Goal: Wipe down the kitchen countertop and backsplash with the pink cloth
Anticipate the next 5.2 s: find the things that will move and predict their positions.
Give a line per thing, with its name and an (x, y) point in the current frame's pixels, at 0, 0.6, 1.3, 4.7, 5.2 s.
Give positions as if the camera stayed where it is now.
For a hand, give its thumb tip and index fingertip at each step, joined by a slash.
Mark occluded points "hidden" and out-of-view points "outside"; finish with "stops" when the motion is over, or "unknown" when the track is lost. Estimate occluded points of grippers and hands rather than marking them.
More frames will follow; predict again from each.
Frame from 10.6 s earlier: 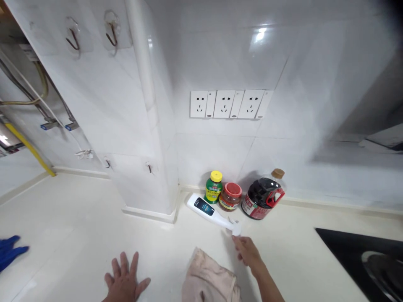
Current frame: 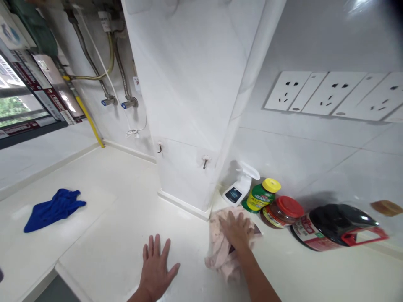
pink cloth: (230, 242) (197, 273) (215, 268) (121, 224) (82, 266)
left hand: (174, 262)/(168, 241) (169, 258)/(168, 241) (171, 260)/(169, 243) (125, 231)/(123, 218) (87, 279)/(88, 260)
right hand: (223, 220)/(231, 213) (190, 263)/(188, 246) (208, 246)/(217, 236) unknown

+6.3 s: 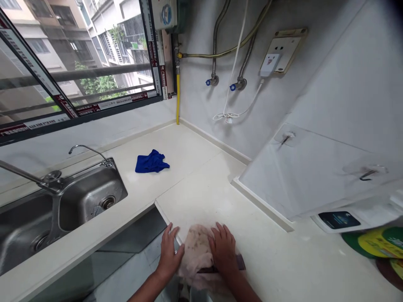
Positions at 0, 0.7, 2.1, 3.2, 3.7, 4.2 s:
pink cloth: (203, 256) (170, 270) (228, 240) (208, 245) (171, 207) (184, 229)
left hand: (182, 245)/(180, 231) (172, 288)/(177, 261) (233, 211)/(232, 217) (214, 264)/(217, 238) (172, 208)/(167, 202) (192, 231)/(189, 215)
right hand: (211, 239)/(210, 232) (173, 294)/(165, 283) (261, 260)/(258, 256) unknown

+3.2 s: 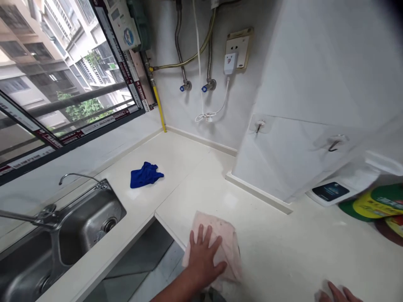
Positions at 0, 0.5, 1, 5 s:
pink cloth: (214, 247) (172, 216) (188, 236) outside
left hand: (223, 266)/(221, 238) (173, 217)/(166, 212) (196, 237)/(190, 221) outside

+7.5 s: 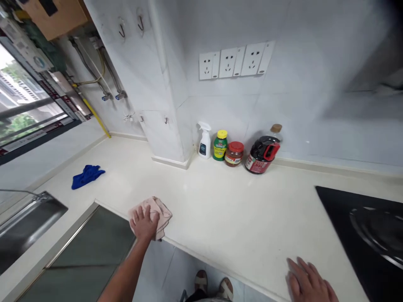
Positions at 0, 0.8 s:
pink cloth: (152, 216) (230, 246)
left hand: (156, 215)/(148, 207) (242, 264)/(245, 239)
right hand: (291, 278)/(289, 261) (292, 267)/(286, 254)

